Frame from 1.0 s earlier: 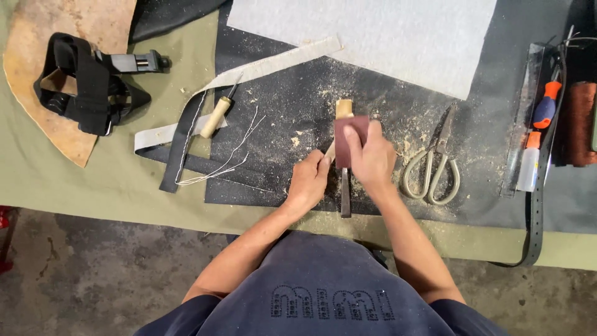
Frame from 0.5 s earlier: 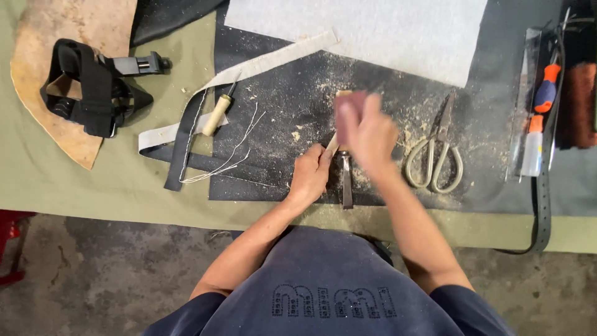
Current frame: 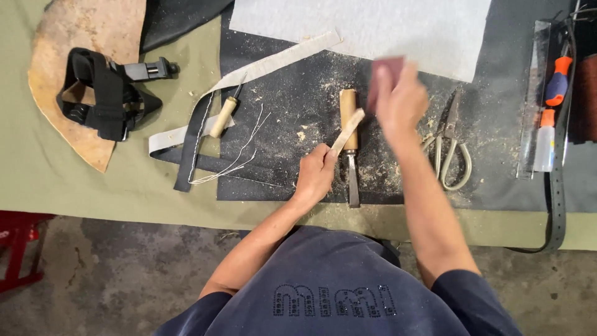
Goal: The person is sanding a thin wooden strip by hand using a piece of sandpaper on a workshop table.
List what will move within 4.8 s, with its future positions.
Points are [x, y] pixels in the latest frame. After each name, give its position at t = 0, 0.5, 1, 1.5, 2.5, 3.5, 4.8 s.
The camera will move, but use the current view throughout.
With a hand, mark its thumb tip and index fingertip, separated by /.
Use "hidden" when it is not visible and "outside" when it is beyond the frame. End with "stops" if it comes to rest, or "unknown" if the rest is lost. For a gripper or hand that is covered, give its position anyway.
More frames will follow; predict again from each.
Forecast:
dark red sandpaper block: [384, 85] [393, 81] [346, 128] [404, 106] [358, 128] [389, 104] [396, 130]
thin pale wooden strip: [343, 136] [342, 134] [332, 150] [340, 131] [337, 144] [341, 136] [326, 123]
left hand: [332, 151]/[335, 164] [330, 150]/[334, 162] [328, 148]/[332, 160] [329, 145]/[337, 148] [334, 149]/[339, 156] [328, 154]/[333, 164] [317, 139]/[327, 147]
right hand: [379, 67]/[395, 74] [388, 61]/[396, 70] [335, 118]/[353, 120] [406, 93]/[411, 104] [352, 115]/[365, 124] [396, 87]/[399, 99] [386, 136]/[400, 126]

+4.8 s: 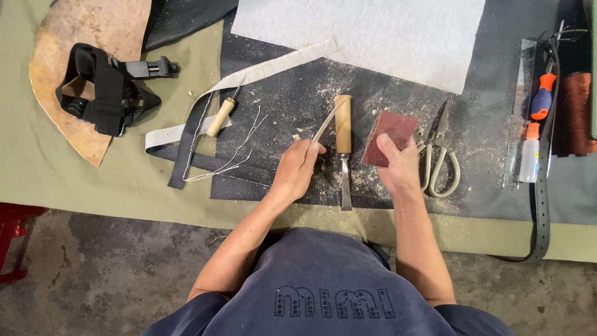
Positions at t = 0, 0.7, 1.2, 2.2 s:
dark red sandpaper block: [389, 138] [376, 146] stops
thin pale wooden strip: [322, 129] [335, 138] [337, 144] [331, 145]
left hand: [313, 144]/[322, 152] [325, 156]/[330, 165] [327, 160]/[328, 172] [319, 165]/[324, 171]
right hand: [379, 143]/[393, 134] [378, 141]/[379, 138] [374, 134]/[376, 130] [380, 146]/[382, 144]

